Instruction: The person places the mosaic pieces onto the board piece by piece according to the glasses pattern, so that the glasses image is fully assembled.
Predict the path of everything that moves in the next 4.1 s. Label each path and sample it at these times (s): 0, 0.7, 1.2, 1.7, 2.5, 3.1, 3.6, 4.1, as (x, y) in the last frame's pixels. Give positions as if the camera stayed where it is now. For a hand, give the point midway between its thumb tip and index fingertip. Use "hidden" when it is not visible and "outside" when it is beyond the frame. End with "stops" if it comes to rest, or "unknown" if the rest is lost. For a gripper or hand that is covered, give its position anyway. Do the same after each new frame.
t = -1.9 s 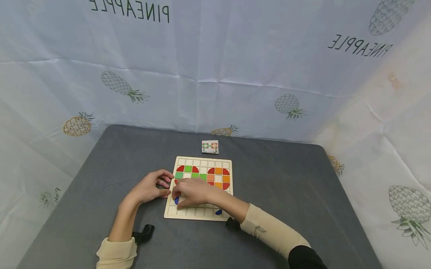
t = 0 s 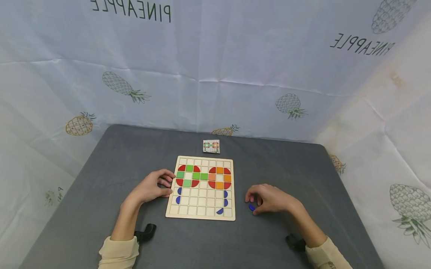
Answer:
blue semicircle mosaic piece: (252, 208) (252, 208) (255, 210) (254, 211) (238, 206) (186, 208) stops
right hand: (250, 211) (253, 212) (255, 214) (255, 214) (237, 211) (184, 213) stops

